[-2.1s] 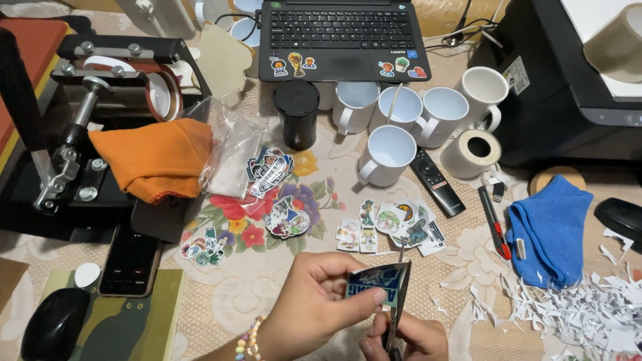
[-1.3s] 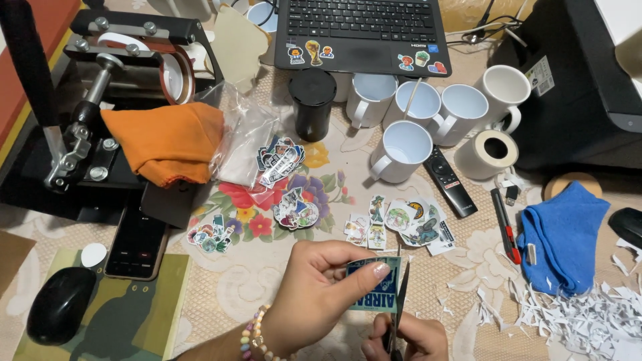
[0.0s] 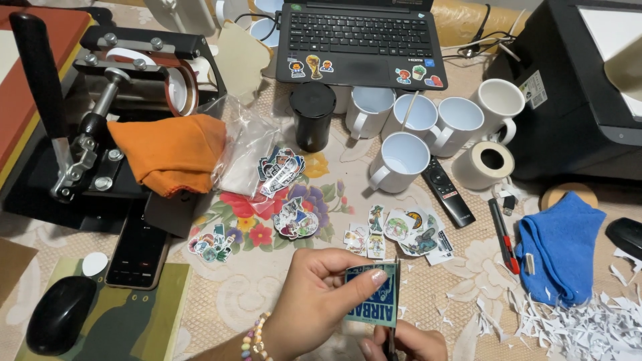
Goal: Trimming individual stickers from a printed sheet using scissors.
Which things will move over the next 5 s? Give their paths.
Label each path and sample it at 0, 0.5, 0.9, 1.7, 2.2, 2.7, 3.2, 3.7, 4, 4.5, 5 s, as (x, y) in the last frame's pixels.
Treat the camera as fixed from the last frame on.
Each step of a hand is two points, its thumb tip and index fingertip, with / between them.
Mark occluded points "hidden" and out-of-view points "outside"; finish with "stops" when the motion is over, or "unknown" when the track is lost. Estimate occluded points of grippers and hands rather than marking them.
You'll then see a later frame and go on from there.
black-handled scissors: (391, 329) (390, 329) (448, 322) (410, 326) (443, 314) (428, 337) (440, 334) (429, 322) (399, 313) (414, 304) (414, 296)
blue AIRBAG sticker: (371, 294) (371, 293) (311, 240) (319, 185) (312, 189) stops
left hand: (381, 276)/(384, 278) (383, 276)/(385, 276) (319, 230)/(322, 217) (325, 186)/(325, 180) (375, 253)/(359, 245) (407, 311)/(421, 289) (353, 247)/(348, 235) (348, 245)/(343, 231) (349, 240)/(342, 242) (348, 237)/(347, 236) (347, 236)/(347, 224)
right hand: (360, 341)/(381, 356) (361, 336)/(379, 352) (407, 329)/(412, 337) (385, 345)/(398, 331) (425, 321)/(420, 312) (402, 352)/(406, 335) (396, 338)/(424, 314) (393, 331)/(413, 310) (372, 327)/(396, 311) (388, 321)/(414, 296) (393, 312)/(410, 290)

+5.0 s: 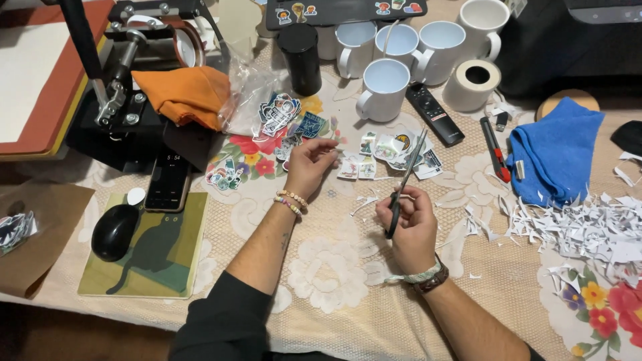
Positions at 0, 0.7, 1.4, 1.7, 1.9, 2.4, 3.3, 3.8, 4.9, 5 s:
black-handled scissors: (399, 194) (394, 198) (366, 178) (371, 178) (372, 175) (375, 180) (368, 181) (374, 178) stops
small yellow and white sticker: (338, 151) (359, 132) (353, 146) (358, 146) (361, 146) (365, 152) (356, 148) stops
left hand: (339, 154)/(339, 143) (353, 131)/(358, 126) (351, 139)/(349, 150) (355, 142)/(353, 152) (355, 142)/(361, 145) (358, 147)/(362, 152) (356, 138)/(355, 143) (357, 146)/(360, 149) (356, 142)/(356, 150) (356, 143)/(355, 151)
right hand: (380, 208)/(396, 191) (377, 219)/(385, 204) (337, 197)/(347, 192) (341, 195)/(347, 189) (340, 190)/(350, 195) (345, 194)/(350, 191) (343, 194)/(347, 202) (347, 194)/(352, 194) (349, 200)/(350, 190) (351, 202)/(353, 193)

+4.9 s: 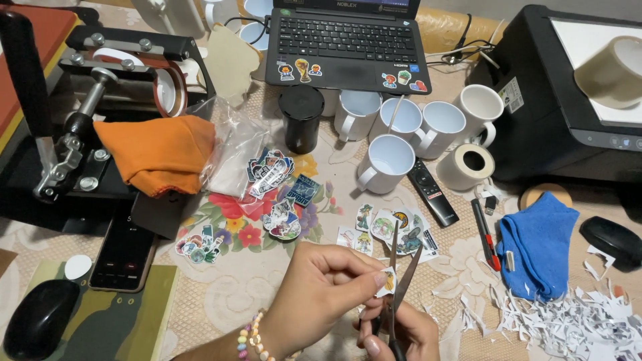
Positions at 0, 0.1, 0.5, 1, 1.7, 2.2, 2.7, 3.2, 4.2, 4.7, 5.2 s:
black-handled scissors: (391, 306) (392, 305) (389, 307) (389, 305) (391, 306) (458, 309) (465, 291) (484, 347) (390, 315) stops
small yellow and white sticker: (386, 282) (387, 281) (385, 283) (385, 285) (388, 286) (390, 286) (398, 296) (393, 292) stops
left hand: (385, 277)/(384, 284) (384, 277)/(381, 284) (383, 278)/(381, 281) (384, 282)/(379, 284) (388, 285)/(383, 286) (389, 284)/(388, 284) (398, 296)/(396, 293) (389, 295)/(394, 286) (385, 284)/(379, 296) (386, 287)/(379, 302) (387, 287)/(382, 292)
right hand: (367, 336)/(363, 309) (367, 334)/(363, 309) (364, 333)/(363, 318) (366, 334)/(365, 327) (366, 331)/(366, 323) (393, 319)/(410, 295) (406, 303)/(424, 284) outside/(450, 326) (357, 334)/(362, 328) (357, 334)/(362, 326) (359, 332)/(365, 317)

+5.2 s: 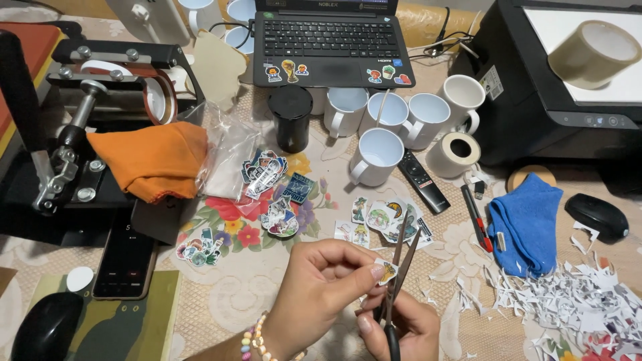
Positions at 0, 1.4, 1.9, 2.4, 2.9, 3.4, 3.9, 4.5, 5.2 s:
black-handled scissors: (389, 298) (385, 304) (441, 285) (430, 274) (389, 287) (386, 292) (380, 297) stops
small yellow and white sticker: (386, 272) (381, 275) (385, 287) (392, 265) (387, 264) (384, 263) (378, 266) (378, 271) (378, 273)
left hand: (384, 270)/(379, 276) (381, 269)/(376, 272) (384, 285)/(376, 287) (387, 267)/(387, 268) (384, 265)/(381, 270) (380, 264)/(378, 268) (377, 260)/(375, 259) (377, 266)/(376, 264) (381, 272)/(376, 274)
right hand: (361, 318)/(366, 303) (360, 320)/(362, 313) (384, 300)/(403, 286) (381, 290)/(397, 271) (358, 311)/(360, 304) (358, 315)/(364, 307) (353, 320)/(357, 315) (355, 321)/(359, 317) (356, 320)/(357, 311)

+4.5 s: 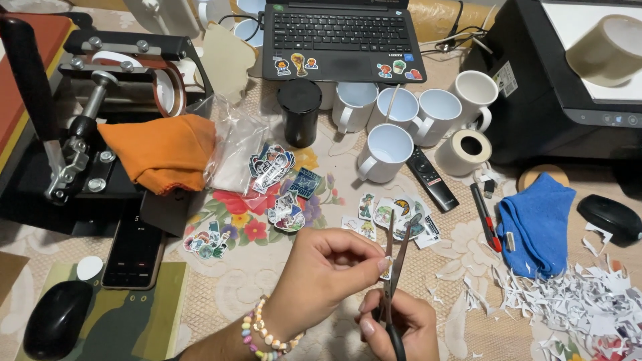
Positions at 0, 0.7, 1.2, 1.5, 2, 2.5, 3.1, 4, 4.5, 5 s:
black-handled scissors: (387, 295) (387, 291) (389, 288) (389, 289) (389, 290) (389, 291) (386, 293) (388, 290) (439, 295) (466, 315)
small yellow and white sticker: (386, 269) (387, 271) (387, 269) (387, 269) (385, 274) (384, 273) (382, 265) (386, 268) (386, 273) (406, 286)
left hand: (386, 264)/(384, 262) (390, 270)/(384, 271) (385, 265)/(386, 263) (387, 265)/(385, 265) (389, 270)/(386, 273) (384, 265)/(381, 270) (381, 261)/(380, 262) (386, 261)/(385, 261) (389, 262)/(382, 267) (406, 284)/(407, 281)
right hand: (362, 318)/(365, 314) (362, 317)/(363, 308) (363, 312)/(366, 307) (364, 312)/(369, 309) (362, 316)/(366, 305) (364, 314)/(371, 312) (362, 316)/(368, 316) (362, 313)/(368, 312) (396, 316)/(401, 286) (408, 299)/(436, 289)

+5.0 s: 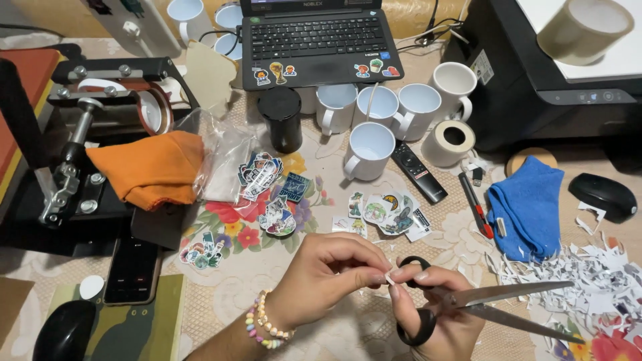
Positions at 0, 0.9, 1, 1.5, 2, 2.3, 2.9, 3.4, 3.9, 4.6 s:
black-handled scissors: (450, 301) (446, 288) (446, 288) (453, 284) (453, 279) (456, 275) (415, 278) (390, 305) (394, 309) (401, 295)
small yellow and white sticker: (389, 277) (391, 272) (391, 273) (393, 269) (391, 268) (393, 267) (213, 252) hidden hidden hidden
left hand: (386, 274)/(387, 272) (388, 271)/(388, 269) (388, 272)/(389, 267) (389, 270)/(390, 265) (387, 268)/(386, 266) (389, 268)/(386, 266) (208, 252)/(212, 248) (259, 255)/(251, 243) (402, 294)/(405, 307) (387, 313)/(386, 277)
right hand: (395, 290)/(420, 278) (396, 283)/(417, 271) (394, 283)/(415, 270) (399, 278)/(424, 265) (398, 276)/(421, 262) (399, 275)/(421, 261) (388, 305)/(393, 289) (386, 337)/(370, 325) (429, 346)/outside (379, 325)/(400, 290)

